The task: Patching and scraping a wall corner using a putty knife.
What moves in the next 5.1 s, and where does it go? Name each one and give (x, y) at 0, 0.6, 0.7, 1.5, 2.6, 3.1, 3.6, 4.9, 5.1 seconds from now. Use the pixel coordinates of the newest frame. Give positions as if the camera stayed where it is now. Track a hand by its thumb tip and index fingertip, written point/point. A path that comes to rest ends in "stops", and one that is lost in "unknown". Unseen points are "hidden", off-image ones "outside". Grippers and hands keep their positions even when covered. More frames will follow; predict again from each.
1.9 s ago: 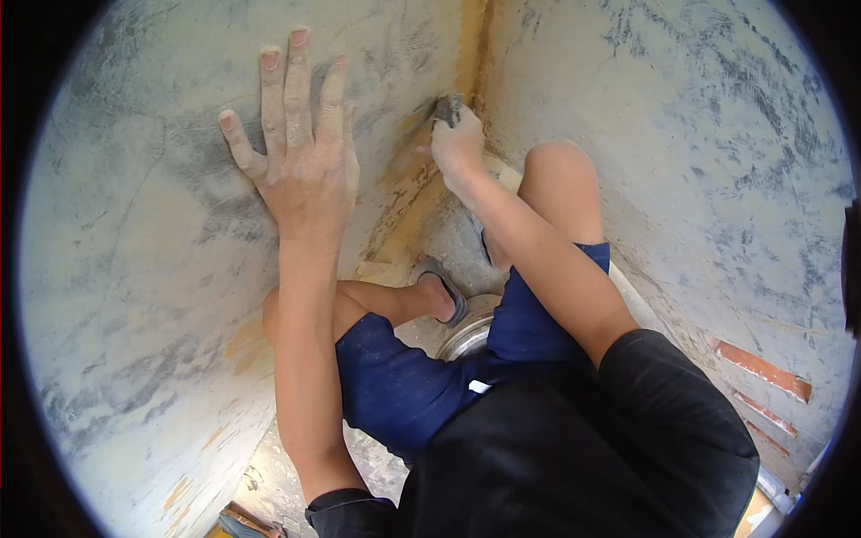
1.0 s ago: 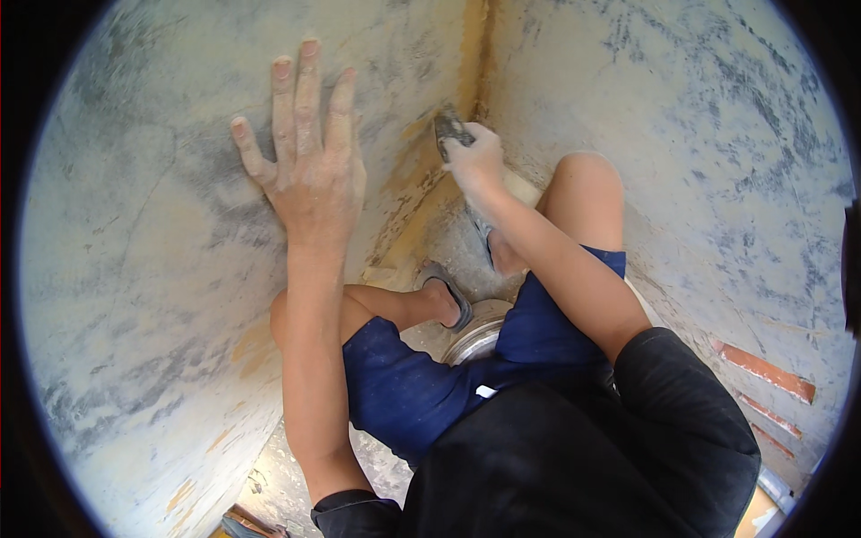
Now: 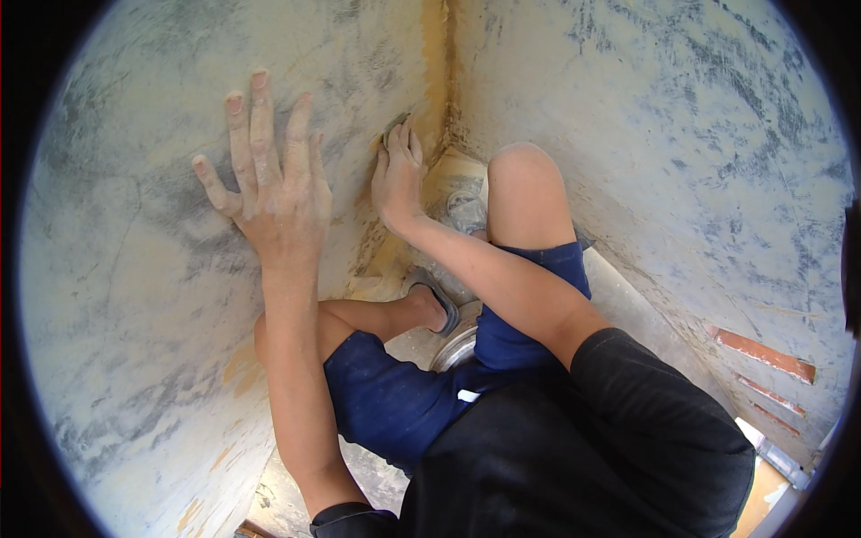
dark gray folded sanding pad / scraper: (397, 132) (380, 150) (374, 152) (412, 121) (382, 140) (417, 126) (393, 143) (363, 164) (390, 145)
left hand: (313, 139)/(309, 109) (304, 142)/(317, 118) (301, 142)/(315, 119) (323, 133)/(323, 105) (314, 140)/(315, 110) (322, 135)/(324, 108) (318, 138)/(318, 111) (319, 134)/(321, 108) (323, 128)/(325, 102)
right hand: (387, 155)/(397, 127) (382, 179)/(391, 138) (375, 186)/(383, 141) (394, 162)/(410, 123) (379, 183)/(393, 134) (410, 135)/(423, 109) (388, 178)/(397, 138) (366, 186)/(367, 157) (383, 167)/(389, 145)

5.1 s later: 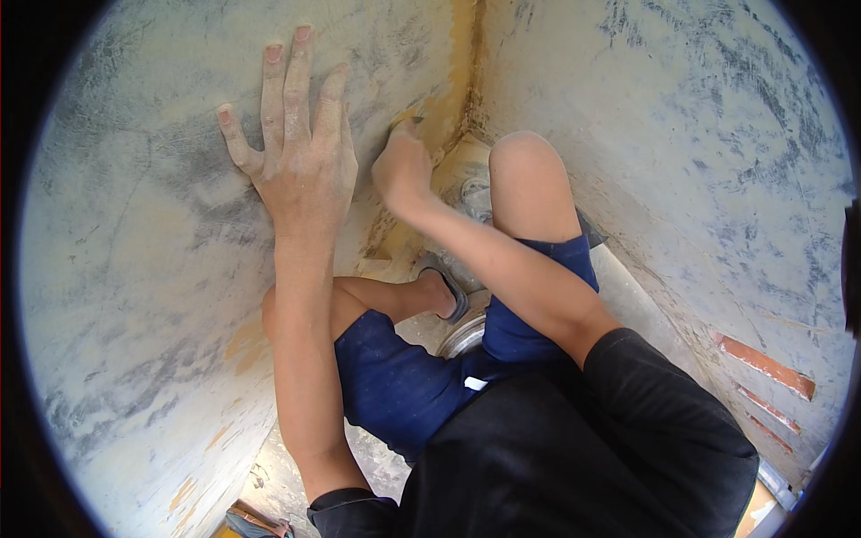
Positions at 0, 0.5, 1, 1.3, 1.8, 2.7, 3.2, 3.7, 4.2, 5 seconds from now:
dark gray folded sanding pad / scraper: (405, 126) (404, 127) (398, 131) (402, 129) (389, 137) (391, 132) (393, 133) (417, 123) (407, 127) (394, 133)
right hand: (398, 149)/(404, 127) (394, 159)/(397, 136) (391, 155)/(392, 140) (391, 153)/(394, 131) (387, 170)/(391, 144) (389, 159)/(389, 142) (389, 168)/(401, 131) (397, 161)/(407, 135) (401, 152)/(397, 137) (387, 152)/(394, 132)

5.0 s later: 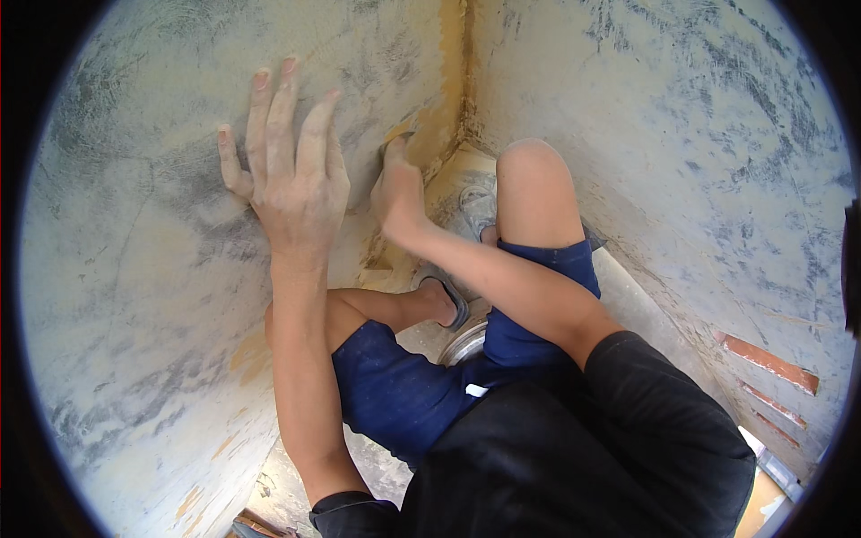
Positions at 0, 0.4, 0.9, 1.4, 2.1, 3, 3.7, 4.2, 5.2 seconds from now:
dark gray folded sanding pad / scraper: (398, 143) (381, 151) (382, 151) (383, 151) (366, 159) (386, 159) (366, 175) (366, 164) (421, 132)
left hand: (322, 125)/(340, 107) (253, 147)/(275, 146) (237, 163)/(254, 165) (257, 170)/(252, 191) (276, 160)/(263, 181) (281, 157)/(261, 178) (276, 159)/(258, 181) (280, 155)/(259, 177) (288, 146)/(272, 167)
right hand: (391, 161)/(398, 141) (376, 183)/(383, 149) unknown

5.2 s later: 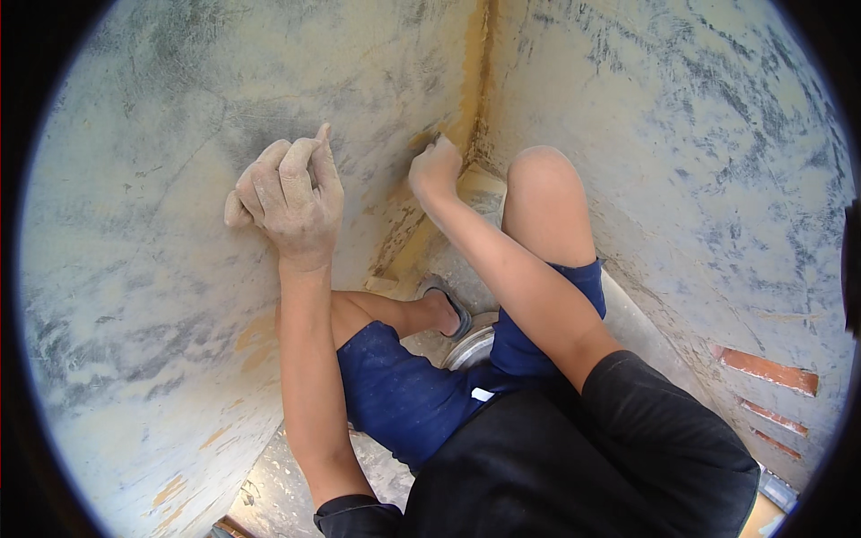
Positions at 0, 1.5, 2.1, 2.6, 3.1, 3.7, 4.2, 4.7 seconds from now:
dark gray folded sanding pad / scraper: (436, 144) (446, 129) (441, 129) (444, 131) (442, 130) (461, 127) (448, 127) (458, 128)
left hand: (327, 133)/(313, 146) (419, 138)/(426, 120) (416, 216)/(408, 191) (409, 209)/(404, 180) (413, 192)/(408, 166) (415, 187)/(407, 165) (409, 192)/(402, 172) (414, 186)/(405, 165)
right hand: (431, 150)/(429, 146) (450, 142)/(444, 142) (434, 139)/(432, 144) (441, 144)/(439, 144) (437, 148)/(434, 147) (460, 143)/(458, 141) (442, 148)/(442, 146) (452, 147)/(453, 138)

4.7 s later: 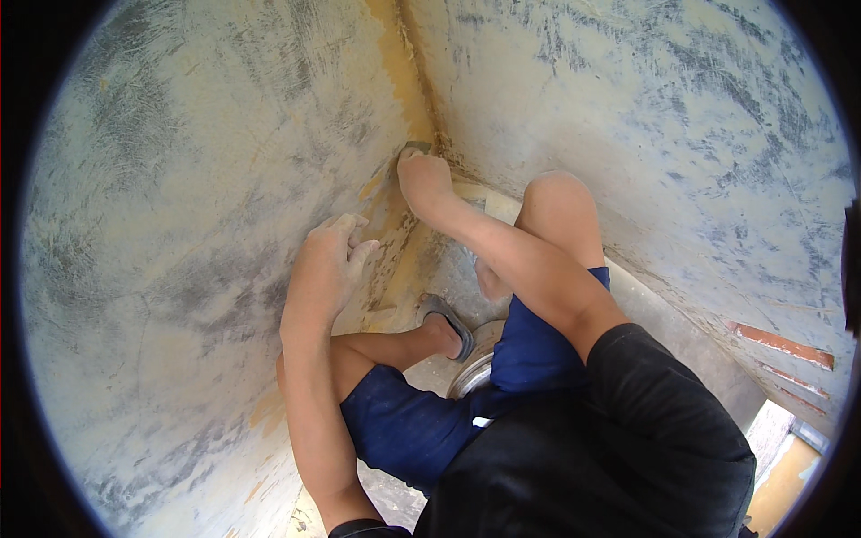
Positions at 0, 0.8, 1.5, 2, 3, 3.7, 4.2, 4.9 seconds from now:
dark gray folded sanding pad / scraper: (416, 151) (411, 149) (392, 166) (401, 157) (410, 148) (424, 148) (398, 155) (402, 150)
right hand: (413, 172)/(413, 162) (402, 163)/(406, 155) (392, 184)/(396, 162) (400, 165)/(403, 148) (399, 155)/(402, 147) (416, 152)/(414, 156) (394, 164)/(392, 161) (395, 160)/(394, 156)

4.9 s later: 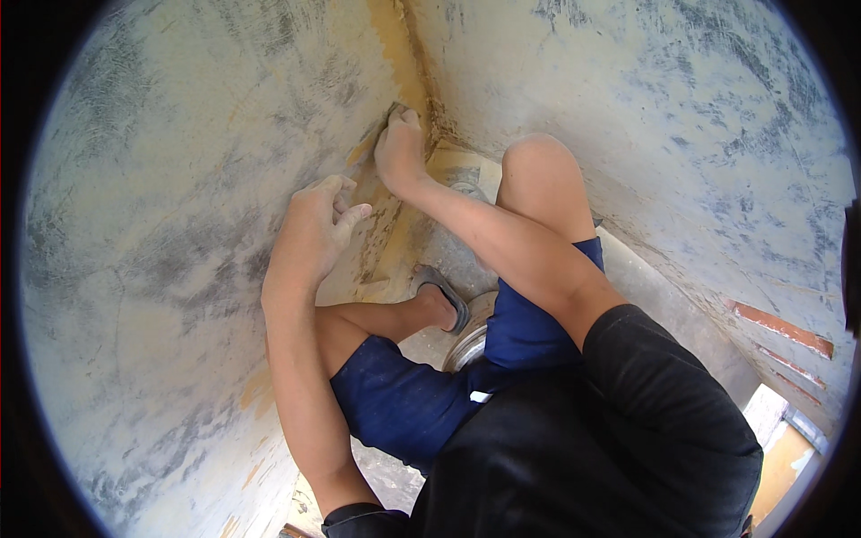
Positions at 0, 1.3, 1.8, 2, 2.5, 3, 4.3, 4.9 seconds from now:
dark gray folded sanding pad / scraper: (397, 114) (385, 121) (406, 115) (392, 126) (385, 131) (387, 127) (397, 131) (392, 135)
right hand: (390, 124)/(389, 121) (387, 132)/(384, 124) (397, 125)/(395, 120) (389, 136)/(386, 132) (386, 138)/(385, 133) (386, 135)/(385, 129) (399, 131)/(399, 132) (375, 165)/(394, 119)

